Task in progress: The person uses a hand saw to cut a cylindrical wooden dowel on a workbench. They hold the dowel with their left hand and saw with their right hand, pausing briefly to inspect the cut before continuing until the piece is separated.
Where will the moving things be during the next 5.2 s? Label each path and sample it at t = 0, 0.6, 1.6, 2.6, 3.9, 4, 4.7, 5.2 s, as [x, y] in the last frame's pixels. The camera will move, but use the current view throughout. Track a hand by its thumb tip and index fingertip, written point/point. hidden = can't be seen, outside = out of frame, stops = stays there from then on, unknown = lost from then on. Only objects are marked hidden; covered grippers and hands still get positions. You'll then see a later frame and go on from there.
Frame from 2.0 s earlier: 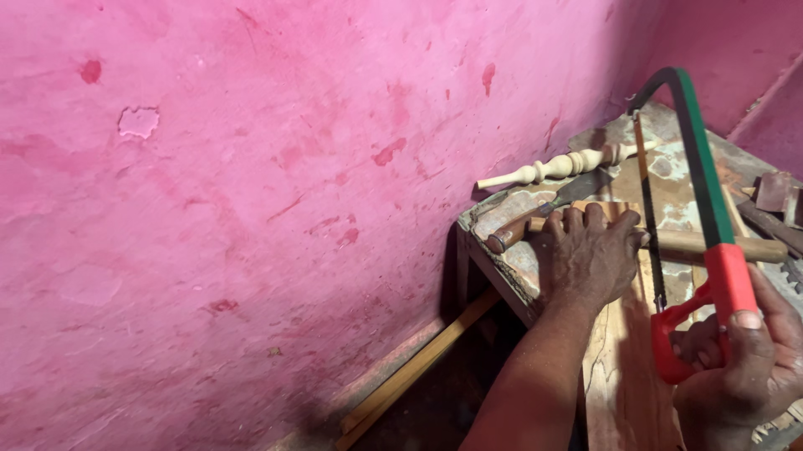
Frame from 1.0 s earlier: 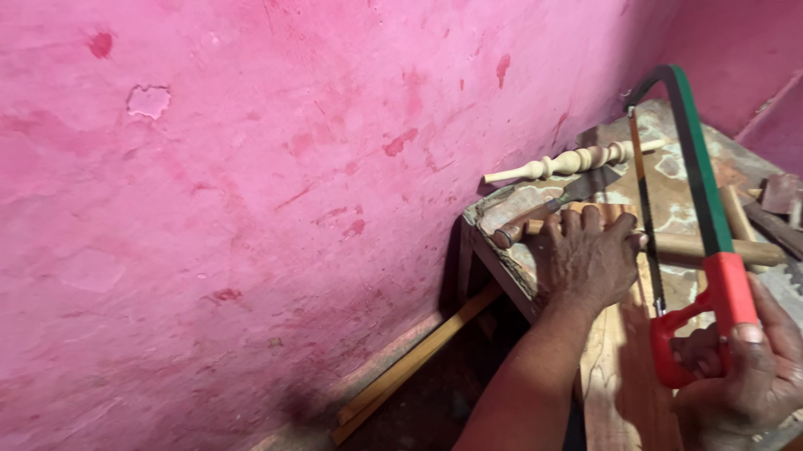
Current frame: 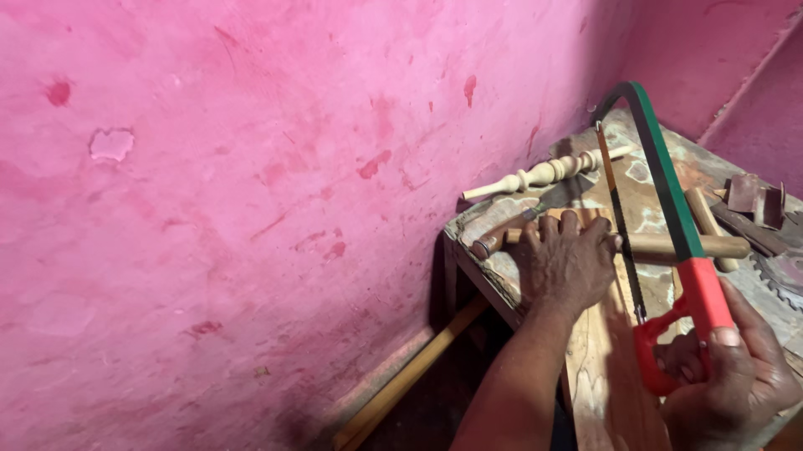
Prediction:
green hacksaw with red handle: [675, 218] [688, 216] [684, 214] [694, 246] [701, 244] [698, 230] [692, 217] [698, 243]
left hand: [611, 244]/[605, 225] [617, 236]/[602, 216] stops
right hand: [721, 331]/[716, 287] [739, 326]/[735, 279] [717, 314]/[726, 264] [747, 360]/[747, 319] [751, 352]/[753, 307] [749, 338]/[751, 295] [739, 319]/[737, 276] [745, 354]/[749, 310]

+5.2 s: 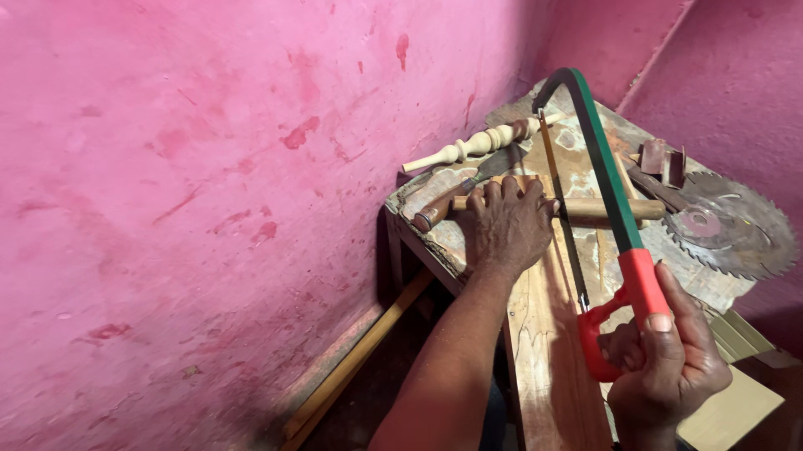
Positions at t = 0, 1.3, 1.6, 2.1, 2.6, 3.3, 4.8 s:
green hacksaw with red handle: [620, 210] [596, 160] [605, 197] [586, 141] [586, 145] [600, 151] [595, 156]
right hand: [661, 312]/[663, 271] [633, 236]/[635, 205] [650, 297]/[646, 262] [624, 211]/[625, 179] [624, 217]/[621, 188] [639, 232]/[639, 194] [634, 236]/[635, 203]

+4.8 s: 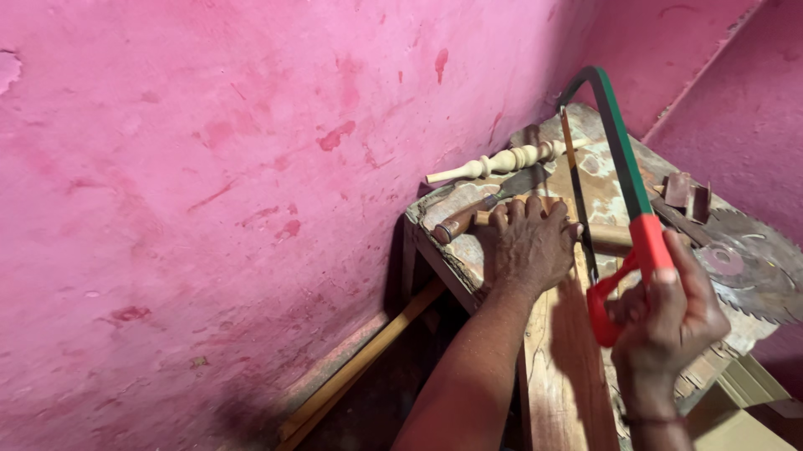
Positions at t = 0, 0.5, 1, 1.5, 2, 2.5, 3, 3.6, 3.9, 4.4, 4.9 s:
green hacksaw with red handle: [631, 184] [638, 194] [628, 152] [646, 216] [629, 157] [638, 198] [640, 186] [626, 146] [639, 185] [627, 157] [645, 206]
right hand: [668, 267]/[670, 233] [675, 279]/[676, 244] [658, 225]/[655, 195] [686, 315]/[687, 276] [662, 230]/[661, 198] [676, 285]/[674, 249] [675, 267]/[673, 235] [661, 215]/[657, 182] [676, 264]/[676, 232] [661, 231]/[658, 198] [684, 299]/[685, 260]

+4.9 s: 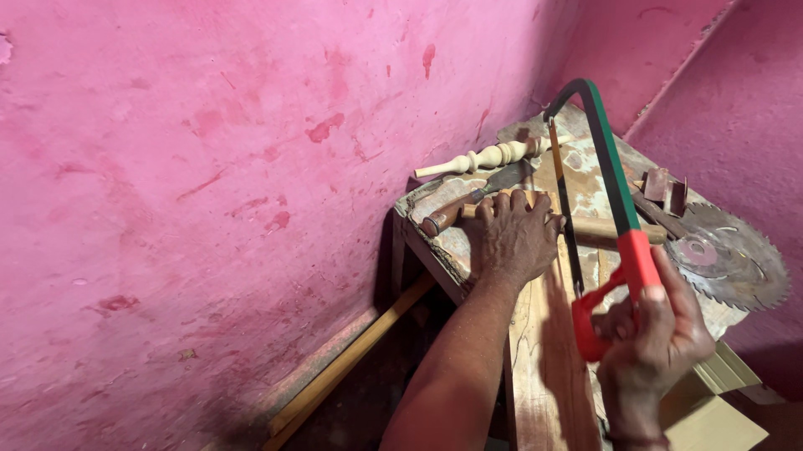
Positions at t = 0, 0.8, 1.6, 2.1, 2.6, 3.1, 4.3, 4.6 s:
green hacksaw with red handle: [620, 199] [614, 179] [600, 156] [604, 181] [608, 172] [602, 161] [595, 140] [615, 188]
right hand: [655, 287]/[657, 250] [644, 259]/[645, 226] [630, 225]/[630, 193] [638, 263]/[639, 226] [640, 250]/[641, 217] [633, 234]/[629, 206] [628, 212]/[625, 177] [650, 276]/[651, 240]

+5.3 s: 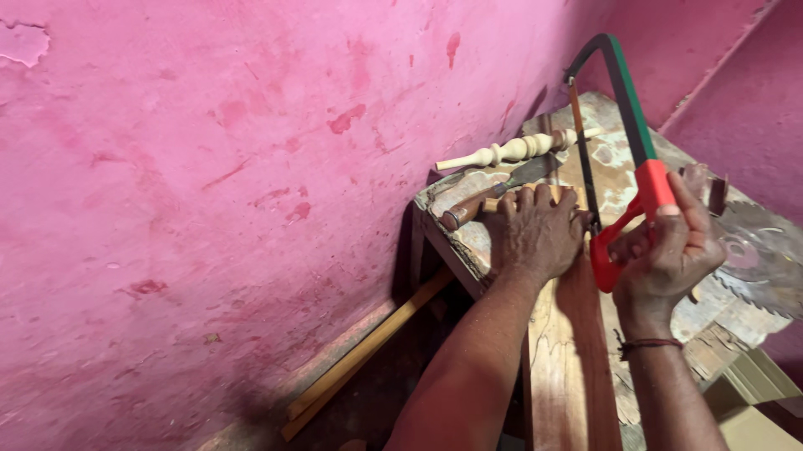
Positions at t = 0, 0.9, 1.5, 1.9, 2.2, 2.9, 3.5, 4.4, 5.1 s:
green hacksaw with red handle: [639, 135] [630, 136] [653, 209] [638, 145] [644, 160] [632, 138] [660, 199] [661, 216] [651, 176]
right hand: [670, 208]/[662, 178] [660, 211]/[656, 177] [693, 312]/[693, 269] [670, 222]/[663, 187] [678, 242]/[678, 207] [666, 210]/[662, 177] [703, 300]/[703, 258] [702, 319]/[703, 275] [690, 259]/[685, 228]

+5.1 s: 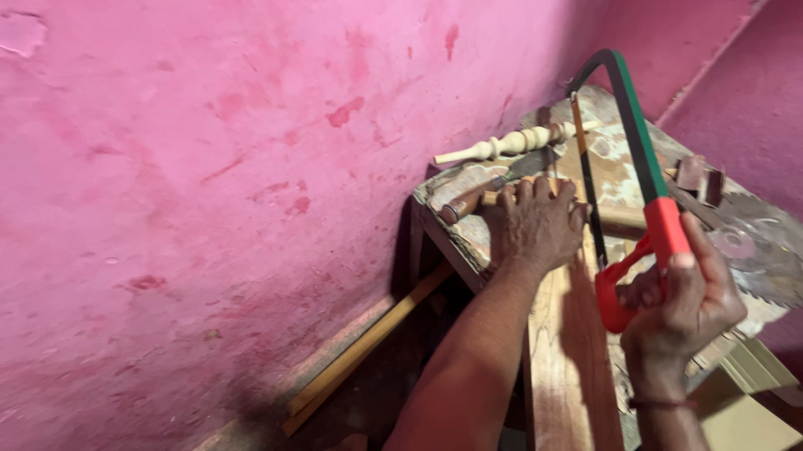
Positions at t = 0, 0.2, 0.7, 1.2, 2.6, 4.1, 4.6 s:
green hacksaw with red handle: [647, 168] [660, 203] [632, 120] [653, 191] [630, 116] [661, 202] [643, 136]
right hand: [687, 252]/[682, 220] [700, 307]/[701, 264] [663, 187]/[657, 157] [693, 292]/[691, 252] [667, 188]/[659, 157] [700, 311]/[700, 260] [679, 222]/[673, 186]

